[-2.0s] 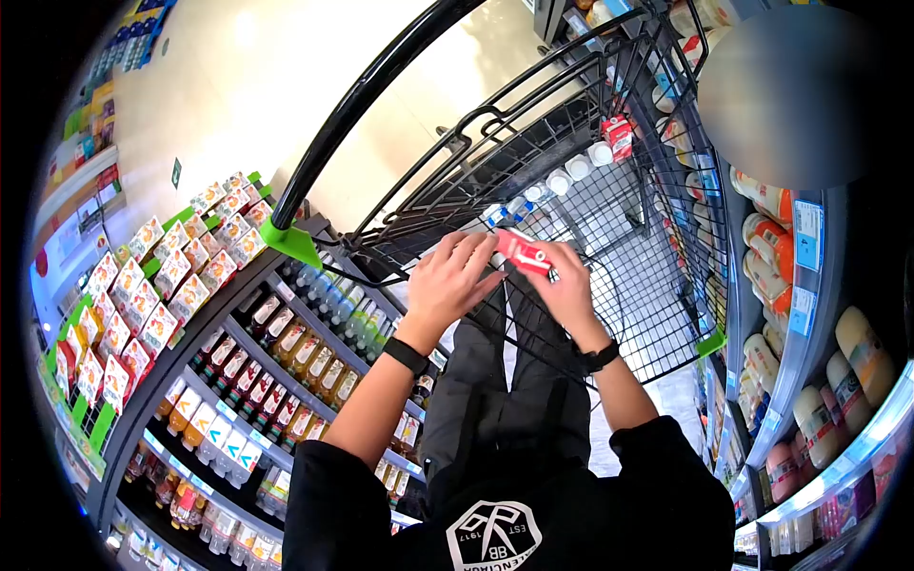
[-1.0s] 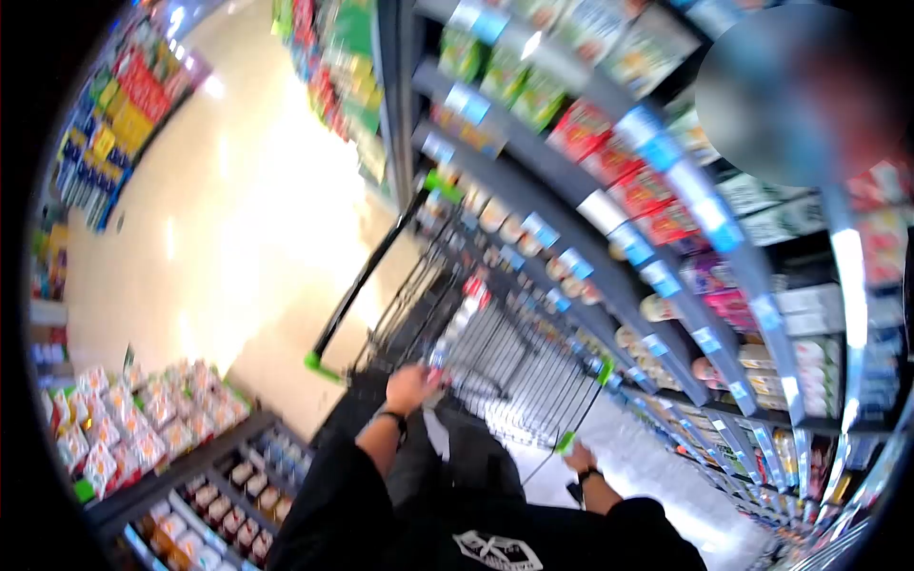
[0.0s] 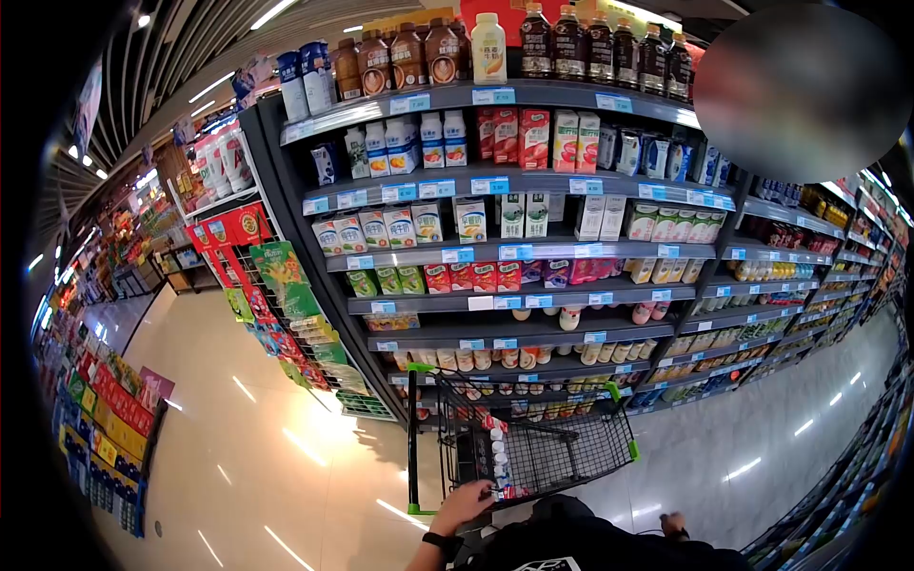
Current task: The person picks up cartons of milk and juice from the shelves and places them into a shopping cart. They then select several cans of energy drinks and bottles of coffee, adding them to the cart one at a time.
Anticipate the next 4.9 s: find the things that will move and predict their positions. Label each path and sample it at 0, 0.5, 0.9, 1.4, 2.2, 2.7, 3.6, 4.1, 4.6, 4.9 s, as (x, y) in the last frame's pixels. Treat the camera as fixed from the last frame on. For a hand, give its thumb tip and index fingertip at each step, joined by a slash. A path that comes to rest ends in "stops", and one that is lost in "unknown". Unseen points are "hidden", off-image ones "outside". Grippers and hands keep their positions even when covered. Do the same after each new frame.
black shopping cart with green corners: (521, 445) (515, 449) (515, 449) (515, 449) (515, 449) (515, 449) (495, 447) (513, 436) (519, 436) (522, 433)
red drink carton: (534, 140) (534, 140) (534, 140) (540, 135) (532, 411) (534, 454) (506, 477) stops
left hand: (495, 497)/(491, 483) (527, 288)/(521, 263) (549, 154)/(536, 118) (563, 126)/(539, 107) (544, 397)/(515, 389) (519, 458)/(505, 450) (411, 469)/(396, 476) (414, 468)/(396, 468) (431, 478)/(401, 466) (438, 483)/(408, 471)
right hand: (660, 513)/(665, 515) (625, 307)/(625, 295) (595, 364)/(592, 357) (611, 369)/(607, 365) (549, 410)/(540, 400) (522, 452)/(523, 437) (503, 474)/(502, 465) (564, 378)/(564, 371) (590, 145)/(605, 125) (576, 141)/(589, 128)

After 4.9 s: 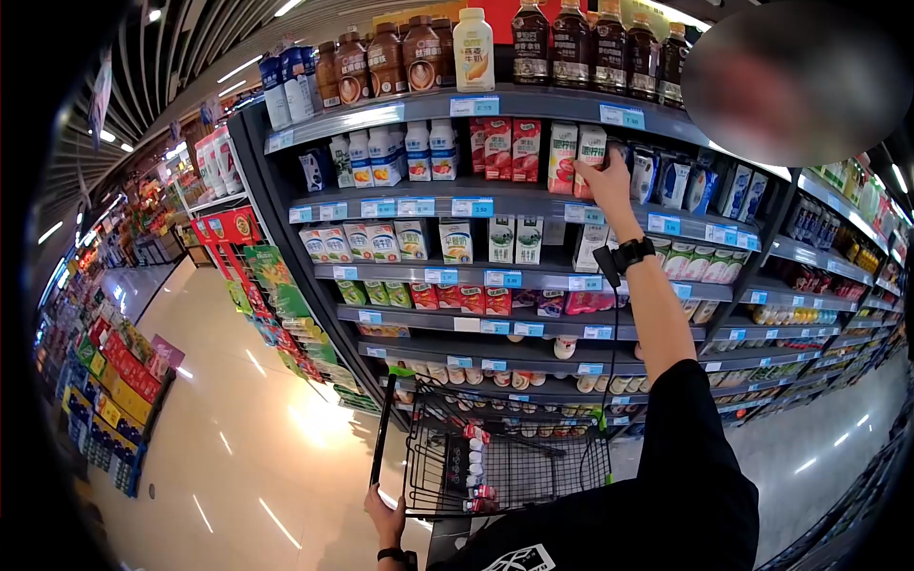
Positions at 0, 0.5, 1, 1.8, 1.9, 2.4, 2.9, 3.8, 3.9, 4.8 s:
black shopping cart with green corners: (497, 460) (497, 456) (479, 453) (486, 454) (488, 453) (498, 460) stops
white and pink juice carton: (590, 160) (547, 323) (519, 444) (482, 478) stops
blue and white milk carton: (643, 176) (643, 176) (643, 176) (643, 176) (643, 176) (643, 176) (640, 174) (482, 413) (490, 426) (459, 459)
blue and white milk carton: (673, 181) (673, 181) (673, 181) (673, 181) (673, 181) (673, 181) (673, 181) (673, 181) (673, 181) (638, 209)
left hand: (402, 497)/(375, 482) (445, 462)/(431, 444) (386, 475)/(370, 474) (390, 469)/(378, 478) (390, 468)/(377, 477) (400, 472)/(379, 458) (463, 469)/(453, 451) (528, 412)/(498, 393) (540, 418)/(513, 413) (487, 451)/(463, 441)
right hand: (576, 160)/(595, 144) (524, 323)/(541, 303) (506, 448)/(520, 441) (490, 474)/(487, 466) (501, 473)/(503, 470) (611, 322)/(615, 309) (638, 164)/(654, 141) (562, 338)/(555, 309) (599, 214)/(606, 200) (605, 216)/(652, 196)

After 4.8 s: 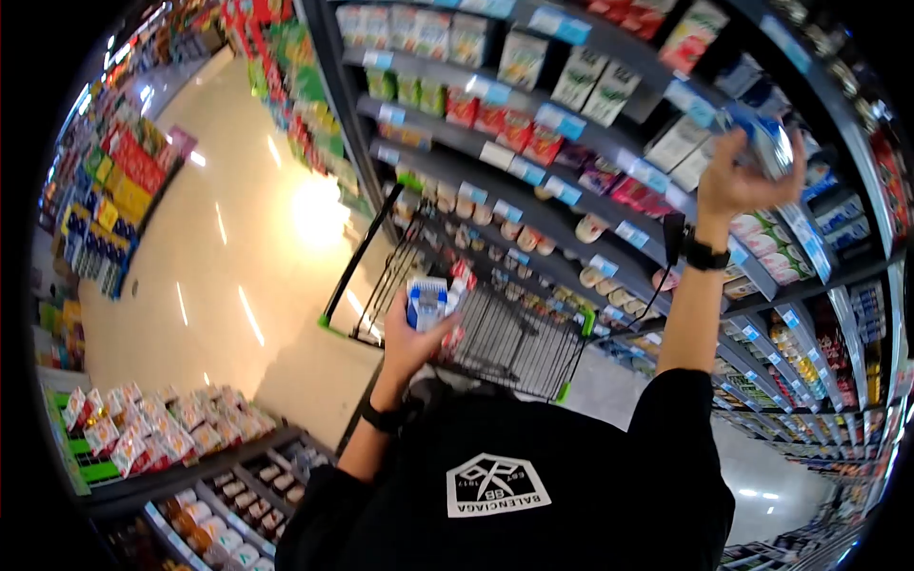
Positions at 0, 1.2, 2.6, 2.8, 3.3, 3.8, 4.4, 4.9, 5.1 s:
blue and white milk carton: (427, 303) (436, 403) (464, 306) stops
blue and white milk carton: (760, 141) (460, 321) stops
blue and white milk carton: (815, 180) (815, 180) (815, 180) (815, 180) (815, 180) (815, 180) (815, 180) (821, 180) (830, 209)
left hand: (457, 312)/(435, 290) (441, 365)/(425, 355) (432, 337)/(423, 340) (435, 338)/(433, 332) (424, 357)/(421, 353) (486, 381)/(485, 370) (777, 282)/(790, 256) (815, 171)/(824, 138) (813, 170)/(817, 136)
right hand: (729, 119)/(790, 140) (459, 318)/(460, 302) (484, 354)/(488, 349) (513, 407)/(523, 399) (548, 414)/(551, 411) (599, 395)/(602, 383) (830, 211)/(858, 213) (817, 186)/(846, 193) (826, 195)/(855, 226)

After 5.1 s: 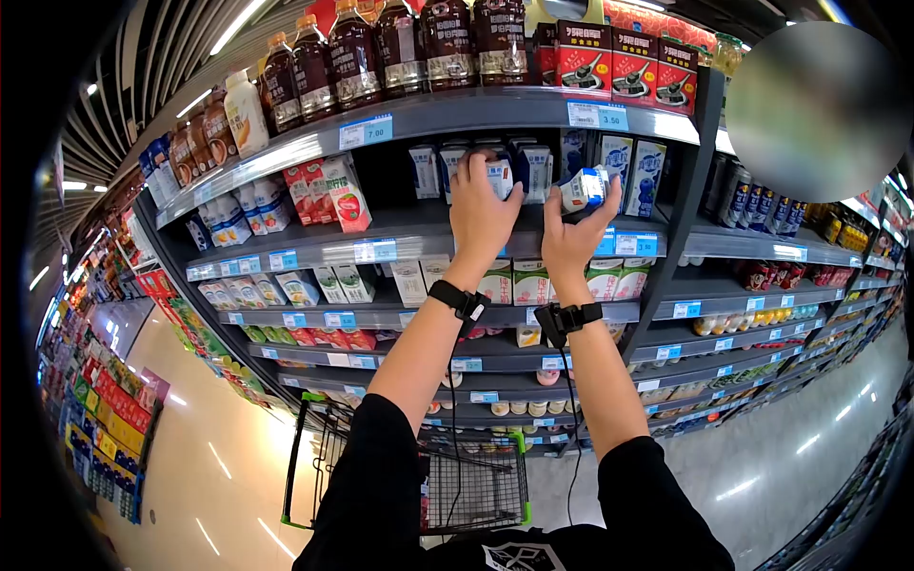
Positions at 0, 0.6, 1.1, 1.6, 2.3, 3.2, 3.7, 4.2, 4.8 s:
blue and white milk carton: (583, 190) (592, 185) (493, 453) (446, 506) (426, 454) (410, 456) (410, 456) (410, 456) hidden
blue and white milk carton: (494, 178) (416, 411) outside outside outside (374, 517) (417, 446) (421, 450) hidden
left hand: (521, 183)/(492, 151) (435, 424)/(357, 386) outside outside/(343, 570) (373, 570)/(362, 565) (378, 521)/(357, 504) (296, 475)/(282, 468) (301, 479)/(296, 479) (303, 480)/(291, 469)
right hand: (551, 189)/(614, 173) (548, 189)/(622, 170) (477, 452)/(510, 427) (441, 488)/(445, 492) (420, 456)/(429, 444) (369, 515)/(373, 509) (410, 449)/(410, 436) (415, 452)/(417, 439) (435, 540)/(443, 528)

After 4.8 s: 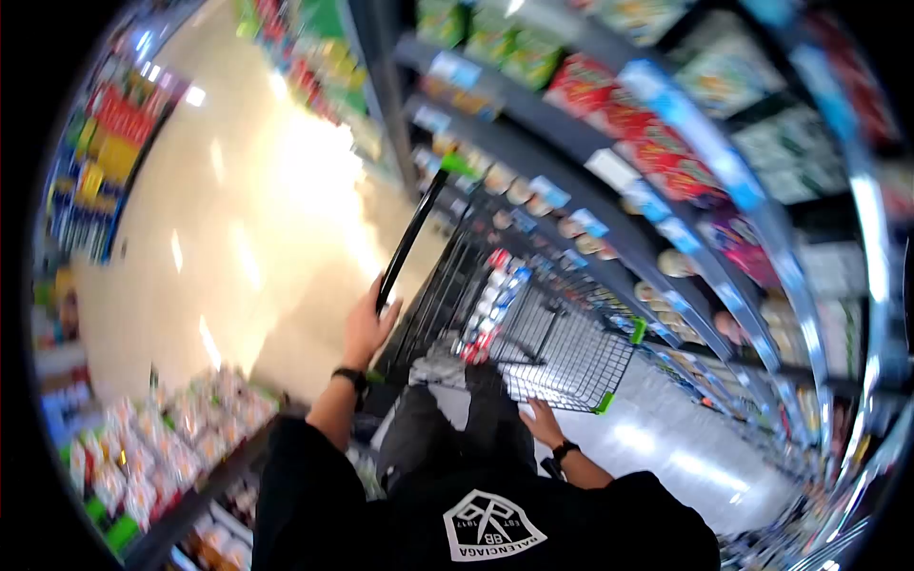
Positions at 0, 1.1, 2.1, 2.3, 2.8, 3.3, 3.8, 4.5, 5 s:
black shopping cart with green corners: (514, 311) (546, 333) (611, 384) stops
white carton with blue label: hidden (897, 368) (897, 368) (897, 368) (902, 367) (896, 375) (787, 410) (586, 404) (584, 409)
white carton with blue label: hidden (900, 351) (900, 351) (900, 351) (904, 349) (902, 345) (732, 441) (623, 476) (621, 464)
left hand: (399, 299)/(379, 270) (467, 346)/(461, 310) (755, 509)/(779, 480) (813, 496)/(835, 470) unknown
right hand: (518, 410)/(526, 395) (519, 525)/(524, 520) (739, 491)/(756, 478) (808, 474)/(828, 467) unknown

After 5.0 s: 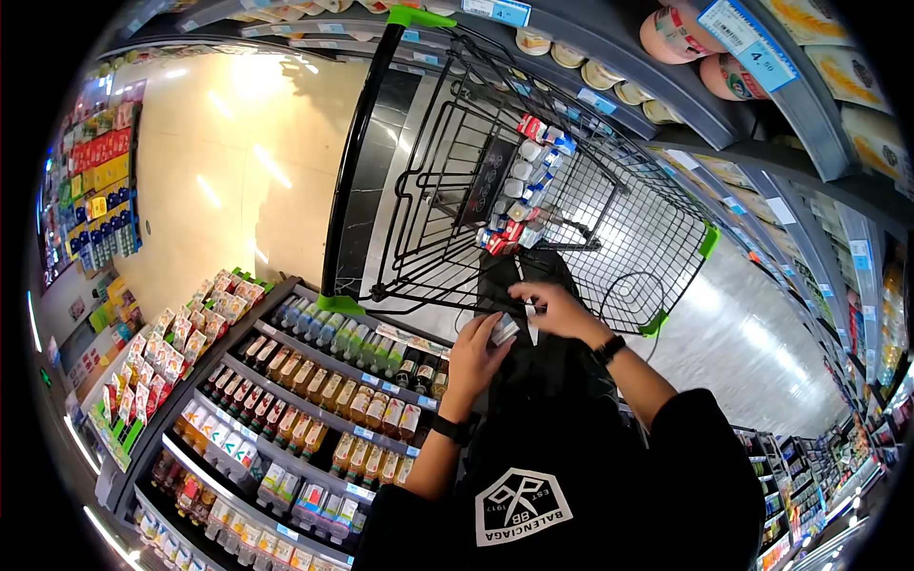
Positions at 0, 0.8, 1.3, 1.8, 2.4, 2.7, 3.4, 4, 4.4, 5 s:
black shopping cart with green corners: (531, 193) (532, 192) (532, 195) (546, 204) (589, 236) (607, 247) (668, 286) stops
white carton with blue label: (501, 330) (521, 257) (513, 254) (557, 225) stops
left hand: (510, 335)/(497, 311) (363, 252)/(341, 248) (363, 253)/(343, 249) (359, 270)/(333, 232) (410, 296)/(387, 265) (485, 338)/(465, 308) unknown
right hand: (528, 314)/(512, 287) (520, 266)/(523, 239) (506, 265)/(512, 240) (515, 327)/(534, 307) (574, 387)/(587, 374) (661, 393)/(677, 376) unknown

